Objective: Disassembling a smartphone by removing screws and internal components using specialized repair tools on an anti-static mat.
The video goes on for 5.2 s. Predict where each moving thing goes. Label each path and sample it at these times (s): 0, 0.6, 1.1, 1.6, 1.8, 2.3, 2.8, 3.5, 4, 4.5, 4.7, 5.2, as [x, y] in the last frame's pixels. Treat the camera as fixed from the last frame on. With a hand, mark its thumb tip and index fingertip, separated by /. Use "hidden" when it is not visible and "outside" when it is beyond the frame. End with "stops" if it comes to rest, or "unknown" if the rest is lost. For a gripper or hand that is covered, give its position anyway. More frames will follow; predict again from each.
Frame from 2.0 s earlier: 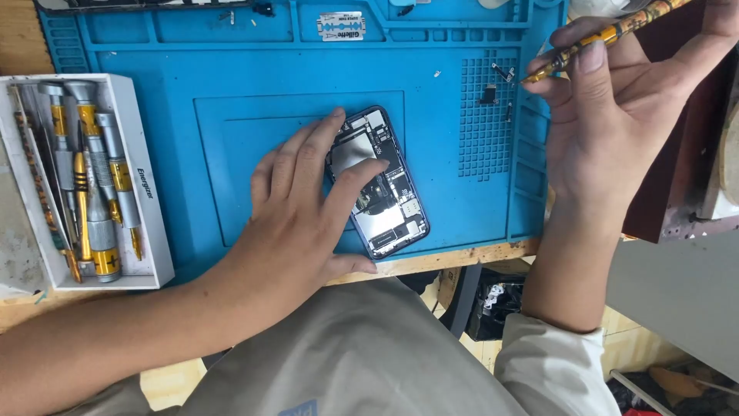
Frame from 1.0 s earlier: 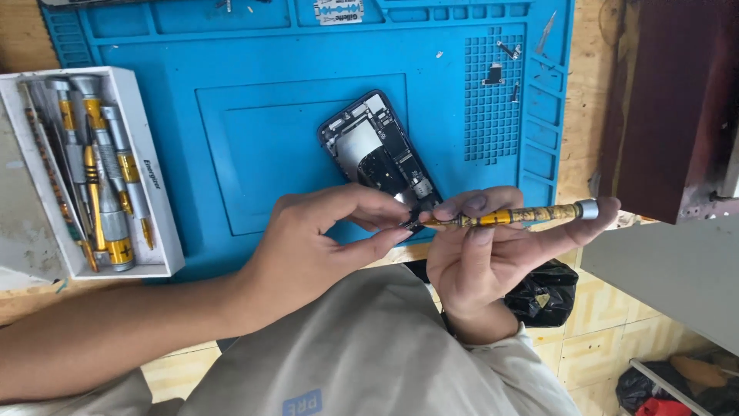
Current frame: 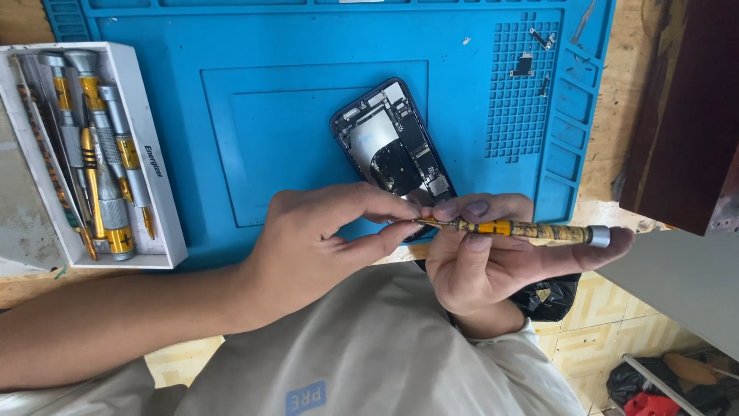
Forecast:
yellow patterned screwdriver with silver cap: [514, 229] [520, 221] [527, 229] hidden hidden hidden [541, 221] [605, 219] [594, 219] [585, 212] [582, 207] [564, 241]
left hand: [413, 230]/[412, 211] [404, 207]/[410, 193] [409, 214]/[411, 201] [410, 221]/[416, 205] [412, 219]/[417, 203] [413, 219]/[414, 204] [412, 178]/[420, 96] [513, 87]/[527, 66] [495, 60]/[492, 64] [417, 77]/[401, 63] [384, 136]/[395, 103] [388, 168]/[389, 166]
right hand: [483, 215]/[585, 249] [482, 222]/[611, 229] [495, 235]/[602, 238] unknown

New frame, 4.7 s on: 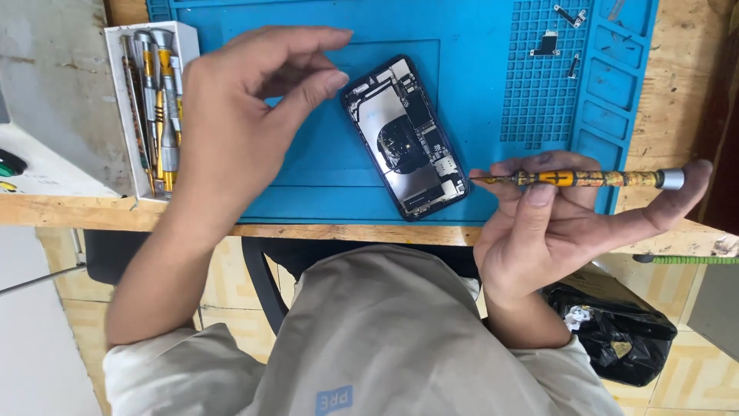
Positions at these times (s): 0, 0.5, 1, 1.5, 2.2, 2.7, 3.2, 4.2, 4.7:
opened smartphone: [405, 138] [411, 137] [395, 152] stops
yellow patterned screwdriver with silver cap: [577, 178] [552, 206] [560, 148] [548, 155] [551, 168] [559, 171] [560, 149] hidden hidden
tiny silver metal bracket: hidden hidden [302, 142] [334, 155] [343, 154] [313, 154] [307, 155] [294, 158] [299, 164]
left hand: [340, 73]/[345, 39] [357, 114]/[357, 111] [281, 156]/[284, 150] [313, 144]/[303, 130] [314, 144]/[306, 127] [293, 139]/[280, 130] [340, 152]/[322, 141] [237, 196]/[241, 190] [236, 195]/[239, 190]
right hand: [549, 180]/[697, 188] [526, 230]/[642, 177] [512, 164]/[643, 124] [499, 153]/[614, 130] [515, 164]/[609, 145] [514, 165]/[629, 155] [496, 157]/[633, 144] unknown

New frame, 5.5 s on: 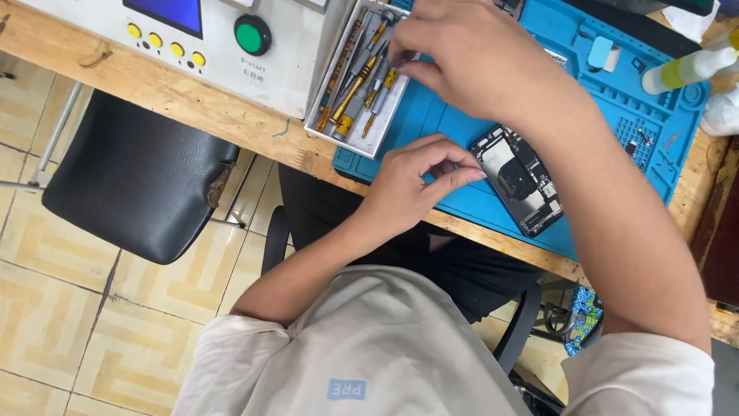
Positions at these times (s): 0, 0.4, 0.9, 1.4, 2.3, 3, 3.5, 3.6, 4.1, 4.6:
metal tweezers with yellow taped end: hidden hidden hidden hidden [635, 294] [633, 275] [639, 184] [636, 161] [614, 149] [603, 154]
tiny silver metal bracket: [484, 174] [476, 180] [487, 179] [498, 165] [561, 204] [559, 204] [565, 150] [562, 135] [539, 120] [533, 121]
left hand: [476, 174]/[479, 172] [467, 180]/[470, 178] [481, 178]/[479, 175] [492, 161]/[490, 162] [548, 207]/[553, 198] [548, 204]/[550, 201] [527, 154]/[536, 140] [520, 151]/[536, 132] [520, 129]/[534, 116] [520, 129]/[530, 116]
right hand: [402, 63]/[401, 57] [350, 72]/[338, 77] [362, 81]/[360, 84] unknown

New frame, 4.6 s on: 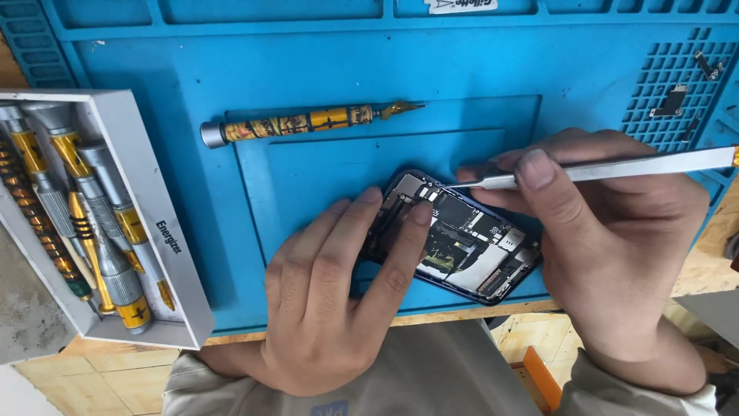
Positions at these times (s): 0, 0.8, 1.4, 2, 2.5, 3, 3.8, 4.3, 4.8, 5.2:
right hand: [526, 159]/[523, 165] [524, 156]/[519, 166] [528, 154]/[516, 172] [522, 155]/[500, 177] [524, 153]/[515, 170] [519, 151]/[505, 174] [521, 155]/[514, 170] [518, 157]/[508, 172] [518, 157]/[496, 178] [519, 157]/[494, 177]

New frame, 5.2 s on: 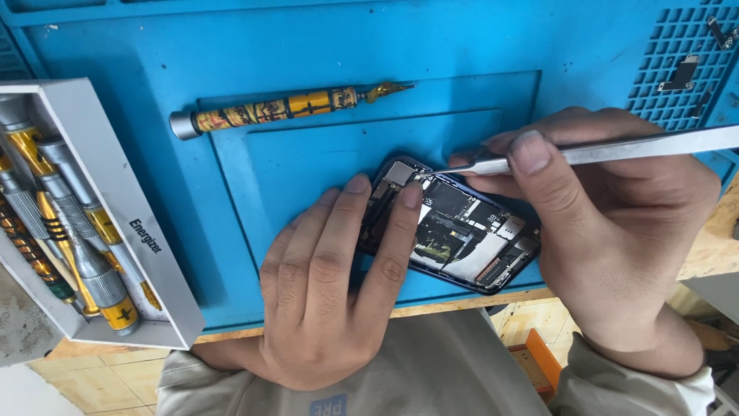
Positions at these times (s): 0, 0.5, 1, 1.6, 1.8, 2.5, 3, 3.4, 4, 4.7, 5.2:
metal tweezers with yellow taped end: [603, 151] [603, 149] [609, 151] [614, 152] [617, 154] [616, 157] [617, 157] [618, 159] stops
left hand: [393, 216]/[412, 192] [407, 212]/[415, 195] [422, 208]/[419, 197] [421, 210]/[419, 201] [420, 212]/[420, 205] [418, 213]/[421, 204] [421, 213]/[420, 204] [418, 215]/[420, 205] [410, 221]/[417, 205] [408, 220]/[421, 195] [404, 220]/[418, 195]
right hand: [516, 135]/[490, 159] [521, 136]/[508, 149] [527, 136]/[516, 145] [526, 141]/[504, 154] [529, 143]/[504, 153] [523, 150]/[506, 157] [523, 147]/[502, 157] [524, 148]/[510, 151] [521, 147]/[504, 159] [522, 146]/[499, 160] [523, 150]/[505, 156]

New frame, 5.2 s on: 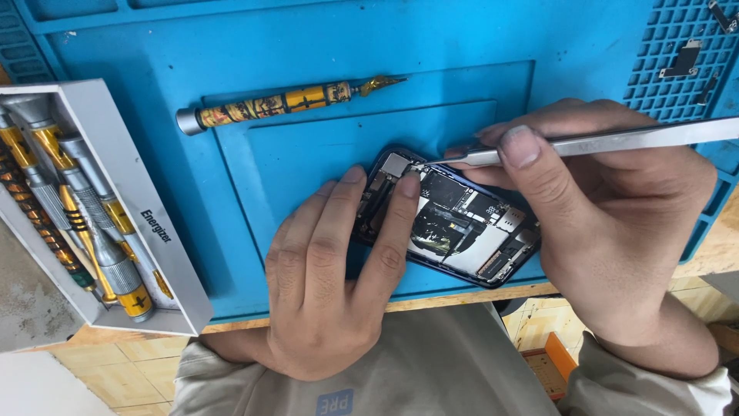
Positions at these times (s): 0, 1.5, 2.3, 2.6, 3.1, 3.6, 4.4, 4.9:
metal tweezers with yellow taped end: [597, 143] [603, 147] [602, 176] [602, 167] [600, 161] [615, 175] [592, 260] [582, 255]
tiny silver metal bracket: hidden hidden hidden hidden hidden [423, 203] [409, 318] [405, 314]
left hand: [394, 207]/[406, 182] [393, 213]/[412, 176] [396, 211]/[407, 176] [393, 212]/[405, 177] [396, 209]/[404, 187] [392, 257]/[367, 229] [404, 330]/[399, 322] [403, 330]/[394, 319]
right hand: [507, 134]/[493, 143] [519, 138]/[502, 142] [513, 162]/[505, 149] [509, 153]/[497, 161] [516, 143]/[503, 156] [551, 161]/[533, 167] [484, 270]/[479, 268] [481, 268]/[475, 263]

